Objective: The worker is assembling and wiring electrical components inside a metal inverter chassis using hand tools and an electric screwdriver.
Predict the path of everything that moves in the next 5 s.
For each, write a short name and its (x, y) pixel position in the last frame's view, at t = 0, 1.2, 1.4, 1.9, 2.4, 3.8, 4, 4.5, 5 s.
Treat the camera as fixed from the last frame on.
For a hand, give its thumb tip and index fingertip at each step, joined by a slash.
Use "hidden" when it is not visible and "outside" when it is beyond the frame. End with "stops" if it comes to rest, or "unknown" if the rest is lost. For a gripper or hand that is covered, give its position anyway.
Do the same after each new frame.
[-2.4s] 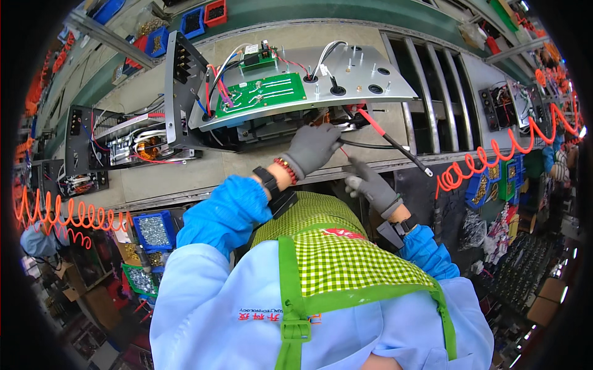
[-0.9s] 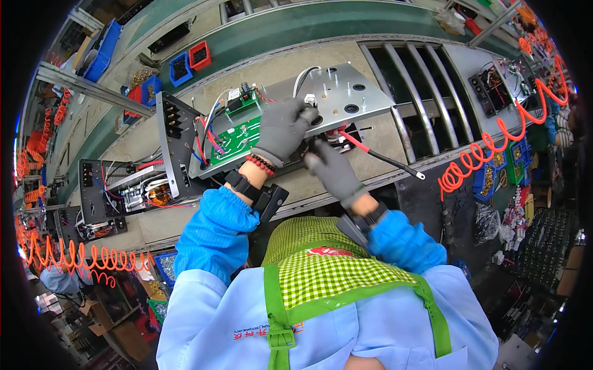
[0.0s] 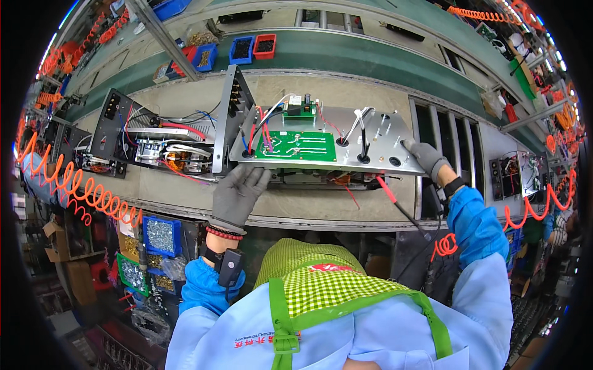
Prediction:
yellow and black handled screwdriver: hidden hidden hidden hidden (200, 274) hidden hidden (284, 115) (284, 115)
left hand: (241, 170)/(247, 165) (265, 177)/(252, 175) (255, 197)/(234, 183) (202, 274)/(188, 268) (220, 280)/(215, 263) (290, 235)/(289, 224) (306, 226)/(305, 215) (358, 217)/(358, 222) (388, 185)/(385, 176)
right hand: (404, 145)/(407, 158) (405, 146)/(403, 147) (407, 141)/(405, 143) (427, 133)/(435, 119) (247, 267)/(244, 237) (265, 130)/(263, 120) (266, 130)/(255, 100) (377, 213)/(368, 201) (370, 201)/(361, 195)

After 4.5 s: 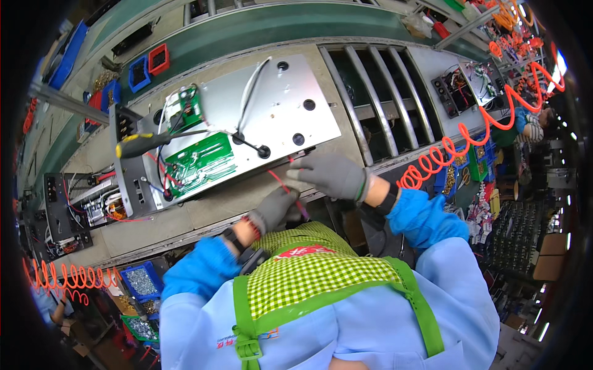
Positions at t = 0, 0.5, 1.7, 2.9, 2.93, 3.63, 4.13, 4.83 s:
inverter chassis with silver plate and green circuit boards: (227, 134) (227, 134) (227, 134) (229, 150) (231, 153) (245, 120) (226, 140) (224, 138)
left hand: (296, 191)/(299, 194) (304, 149)/(298, 141) (293, 144)/(298, 138) (277, 74)/(275, 61) (276, 75)/(274, 61) (303, 87)/(310, 67) (300, 125)/(290, 110) (279, 93)/(280, 85)
right hand: (308, 181)/(292, 173) (301, 170)/(290, 166) (313, 116)/(308, 121) (274, 82)/(279, 90) (272, 86)/(277, 95) (309, 125)/(299, 126) (292, 131)/(278, 130) (281, 106)/(281, 103)

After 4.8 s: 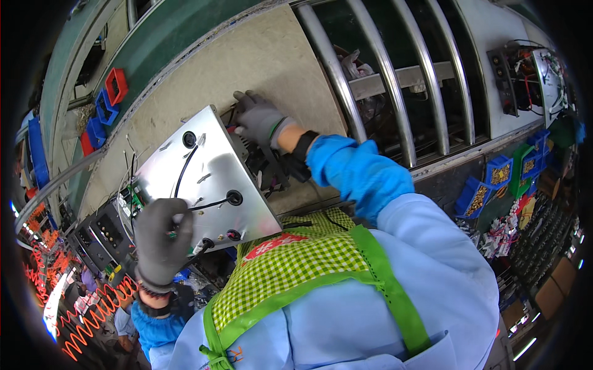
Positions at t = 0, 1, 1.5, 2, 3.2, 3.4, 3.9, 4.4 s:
left hand: (184, 217)/(180, 210) (229, 212)/(222, 193) (212, 218)/(206, 214) (203, 220)/(199, 216) (218, 208)/(212, 203) (212, 208)/(207, 205) (197, 187)/(194, 177) (188, 145)/(186, 134)
right hand: (239, 130)/(241, 119) (253, 197)/(241, 191) (244, 156)/(249, 148) (234, 133)/(224, 119) (215, 137)/(211, 118) (240, 130)/(239, 127) (235, 121)/(230, 112) (211, 139)/(204, 132)

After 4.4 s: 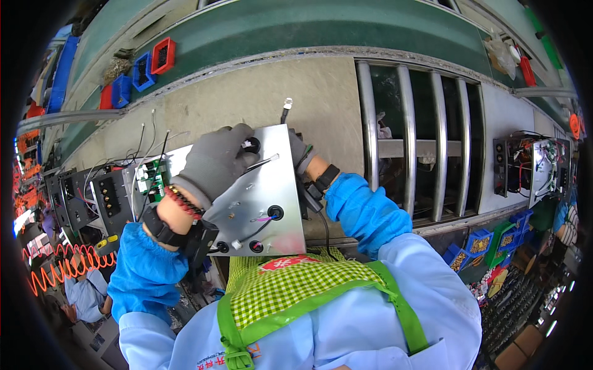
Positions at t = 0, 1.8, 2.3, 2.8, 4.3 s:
left hand: (247, 149)/(247, 138) (168, 280)/(166, 276) (229, 133)/(241, 112) (159, 144)/(170, 133) (171, 275)/(168, 272)
right hand: (259, 152)/(252, 142) (387, 242)/(390, 230) (300, 283)/(308, 276) (309, 281)/(318, 274) (290, 279)/(300, 272)

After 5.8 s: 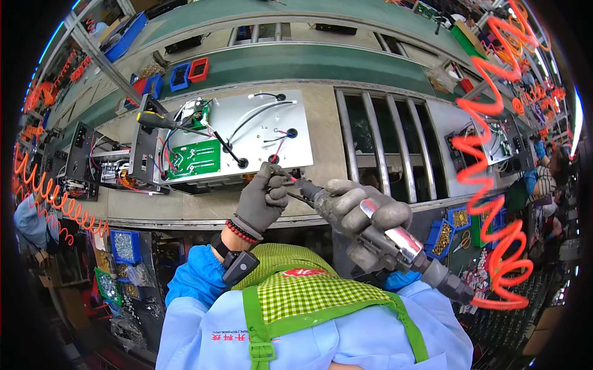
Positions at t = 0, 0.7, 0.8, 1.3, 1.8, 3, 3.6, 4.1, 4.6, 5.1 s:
yellow and black handled screwdriver: (165, 123) (165, 123) (165, 123) (165, 123) (165, 123) (165, 123) (116, 104) (101, 154) (155, 292) (126, 264)
black powered screwdriver with orange coiled hose: (375, 233) (319, 138) (312, 131) (310, 94) (287, 81) (236, 71) (226, 82) (191, 83) (194, 73) (103, 148)
left hand: (264, 164)/(276, 170) (268, 145)/(282, 146) (275, 157)/(287, 155) (254, 170)/(270, 176) (225, 164)/(241, 167) (144, 129)/(156, 131) (115, 101)/(121, 103) (88, 167)/(94, 164) (153, 299)/(158, 296) (158, 282)/(164, 281)
right hand: (343, 247)/(369, 224) (284, 142)/(293, 105) (280, 136)/(286, 105) (278, 105)/(290, 86) (264, 101)/(270, 88) (224, 89)/(226, 68) (215, 100)/(220, 81) (187, 117)/(193, 103) (197, 80)/(196, 58) (98, 152)/(101, 110)

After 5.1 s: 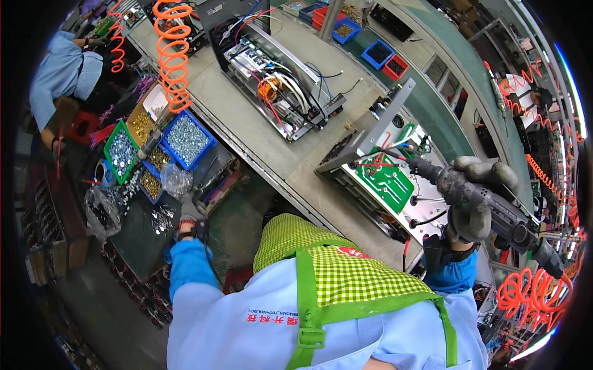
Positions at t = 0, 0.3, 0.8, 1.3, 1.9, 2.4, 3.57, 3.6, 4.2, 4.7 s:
black powered screwdriver with orange coiled hose: (482, 203) (429, 146) (407, 110) (398, 80) (380, 68) (390, 86) (335, 69) (333, 70) (286, 99) (288, 96)
left hand: (188, 198)/(195, 200) (271, 167)/(279, 161) (311, 110)/(322, 120) (317, 121)/(329, 131) (303, 124)/(319, 127) (308, 117)/(321, 121) (340, 146)/(345, 156) (340, 148)/(344, 157) (368, 196)/(368, 199) (361, 203)/(360, 203)
right hand: (484, 209)/(501, 160) (409, 157)/(430, 106) (373, 111)/(396, 76) (366, 83)/(372, 57) (379, 63)/(373, 34) (370, 94)/(379, 58) (315, 81)/(325, 74) (312, 84)/(322, 77) (275, 111)/(291, 102) (279, 107)/(295, 101)

